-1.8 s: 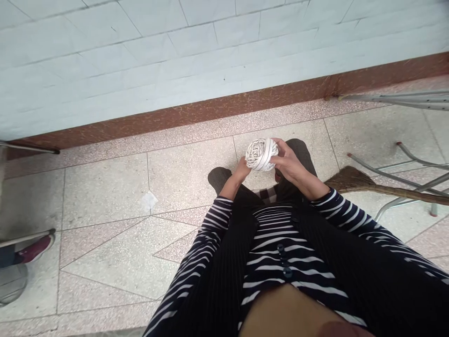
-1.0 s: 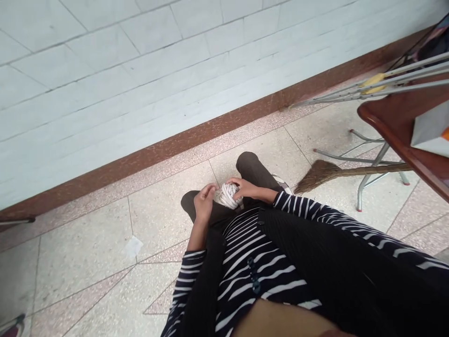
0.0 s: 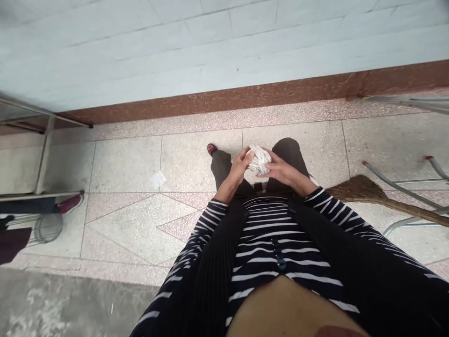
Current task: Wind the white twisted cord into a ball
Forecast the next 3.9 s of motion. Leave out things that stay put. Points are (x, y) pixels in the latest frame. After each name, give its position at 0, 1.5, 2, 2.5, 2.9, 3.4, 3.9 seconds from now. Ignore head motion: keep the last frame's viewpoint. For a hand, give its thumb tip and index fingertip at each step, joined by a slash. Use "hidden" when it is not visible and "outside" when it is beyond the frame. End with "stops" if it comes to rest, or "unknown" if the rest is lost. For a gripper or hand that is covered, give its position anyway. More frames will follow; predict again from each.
large ball of white cord: (259, 160) (249, 144) (254, 118) (263, 111) stops
small bundle of white cord: hidden (267, 141) (254, 149) (253, 161) (261, 161) (267, 177) (264, 182)
left hand: (256, 152)/(255, 149) (243, 131)/(247, 138) (250, 158)/(251, 163) (257, 158)/(257, 162) (261, 164)/(262, 170) (262, 182)/(264, 186) (257, 182)/(257, 188)
right hand: (262, 167)/(258, 148) (265, 143)/(267, 144) (252, 150)/(253, 149) (254, 165)/(254, 161) (263, 160)/(264, 161) (269, 183)/(260, 174) (264, 184)/(267, 184)

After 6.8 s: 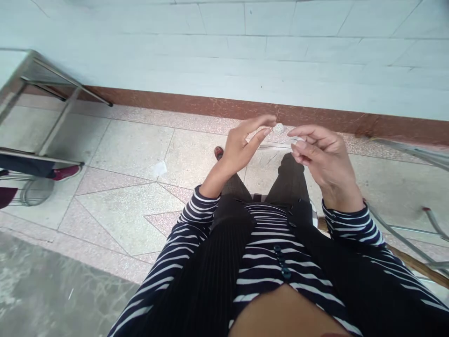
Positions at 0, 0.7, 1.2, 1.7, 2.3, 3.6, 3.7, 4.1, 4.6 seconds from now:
small bundle of white cord: (281, 145) (269, 180) (269, 170) (270, 158) (266, 160) (258, 177) (259, 179) (263, 168) (253, 185)
left hand: (274, 130)/(282, 122) (269, 180)/(270, 185) (260, 156)/(265, 157) (260, 157)/(262, 164) (265, 162)/(263, 173) (263, 179)/(262, 176) (261, 177)/(258, 184) (261, 187)/(262, 195) (256, 174)/(251, 179)
right hand: (291, 142)/(289, 135) (268, 181)/(270, 176) (265, 176)/(262, 175) (265, 160)/(259, 153) (268, 163)/(264, 162) (257, 180)/(254, 180) (257, 179)/(253, 179) (262, 168)/(257, 168) (250, 192)/(249, 191)

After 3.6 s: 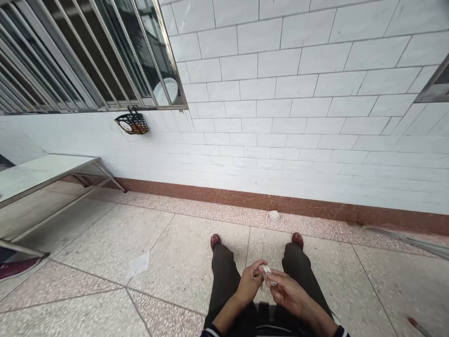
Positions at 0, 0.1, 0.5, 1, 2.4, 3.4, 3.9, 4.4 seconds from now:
small bundle of white cord: (265, 271) (267, 273) (270, 258) (261, 284) (276, 276) (283, 243) (277, 272) (278, 240)
left hand: (271, 273)/(270, 270) (269, 270)/(266, 282) (271, 285)/(274, 303) (262, 267)/(258, 275) (268, 263)/(265, 274) (277, 277)/(279, 291) (270, 254)/(270, 259) (272, 264)/(272, 276)
right hand: (265, 272)/(261, 275) (265, 272)/(261, 274) (268, 258)/(263, 260) (258, 294)/(256, 295) (276, 299)/(267, 273) (279, 268)/(276, 231) (283, 295)/(266, 266) (274, 268)/(271, 228)

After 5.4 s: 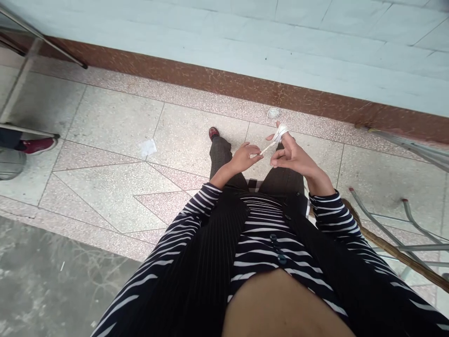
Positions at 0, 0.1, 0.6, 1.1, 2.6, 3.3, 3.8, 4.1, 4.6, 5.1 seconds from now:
small bundle of white cord: (281, 133) (278, 136) (273, 158) (275, 142) (269, 155) (278, 146) (272, 158) (274, 156) (275, 158) (272, 153)
left hand: (263, 155)/(261, 158) (261, 151)/(260, 154) (268, 144)/(267, 147) (261, 154)/(262, 158) (259, 148)/(258, 154) (271, 162)/(266, 170) (260, 152)/(260, 154) (269, 157)/(274, 147) (273, 161)/(277, 152) (274, 151)/(269, 150)
right hand: (269, 163)/(274, 121) (268, 165)/(271, 128) (278, 178)/(262, 158) (266, 167)/(265, 142) (263, 175)/(263, 157) (273, 156)/(270, 141) (264, 174)/(269, 164) (269, 164)/(269, 162) (272, 163)/(272, 163) (272, 155)/(275, 148)

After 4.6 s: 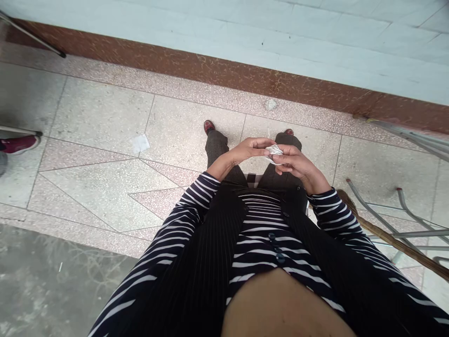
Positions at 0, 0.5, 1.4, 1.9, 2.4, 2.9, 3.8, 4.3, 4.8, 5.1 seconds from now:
small bundle of white cord: (274, 152) (271, 147) (274, 148) (270, 149) (273, 153) (274, 142) (263, 168) (255, 171) (267, 157) (275, 159)
left hand: (273, 154)/(276, 145) (273, 144)/(268, 143) (255, 156)/(254, 160) (260, 146)/(259, 149) (268, 135)/(265, 143) (268, 158)/(264, 163) (259, 154)/(261, 156) (256, 159)/(256, 163) (258, 161)/(258, 165) (258, 157)/(259, 160)
right hand: (271, 157)/(271, 157) (271, 148)/(274, 140) (275, 146)/(278, 144) (268, 150)/(272, 145) (278, 152)/(275, 151) (271, 142)/(276, 143) (264, 168)/(267, 165) (258, 171)/(264, 166) (262, 159)/(269, 157) (276, 157)/(279, 157)

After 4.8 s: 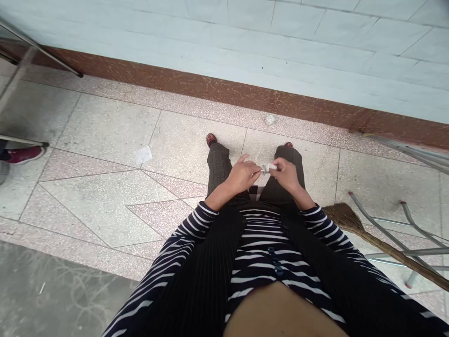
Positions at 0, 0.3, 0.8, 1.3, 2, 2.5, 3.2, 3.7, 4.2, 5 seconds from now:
small bundle of white cord: (269, 168) (278, 170) (264, 181) (260, 182) (274, 148) (267, 163) (273, 159) (266, 179) (279, 153) (286, 150)
left hand: (260, 173)/(260, 177) (260, 168)/(261, 171) (257, 165)/(258, 170) (259, 170)/(259, 174) (264, 165)/(262, 170) (266, 152)/(267, 157) (265, 170)/(263, 173) (265, 162)/(266, 168) (265, 172)/(264, 176) (265, 171)/(265, 174)
right hand: (265, 171)/(271, 168) (278, 168)/(281, 168) (263, 181)/(267, 179) (261, 181)/(269, 178) (274, 147)/(280, 148) (267, 165)/(270, 161) (268, 162)/(275, 157) (266, 186)/(266, 176) (275, 159)/(283, 155) (279, 155)/(288, 154)

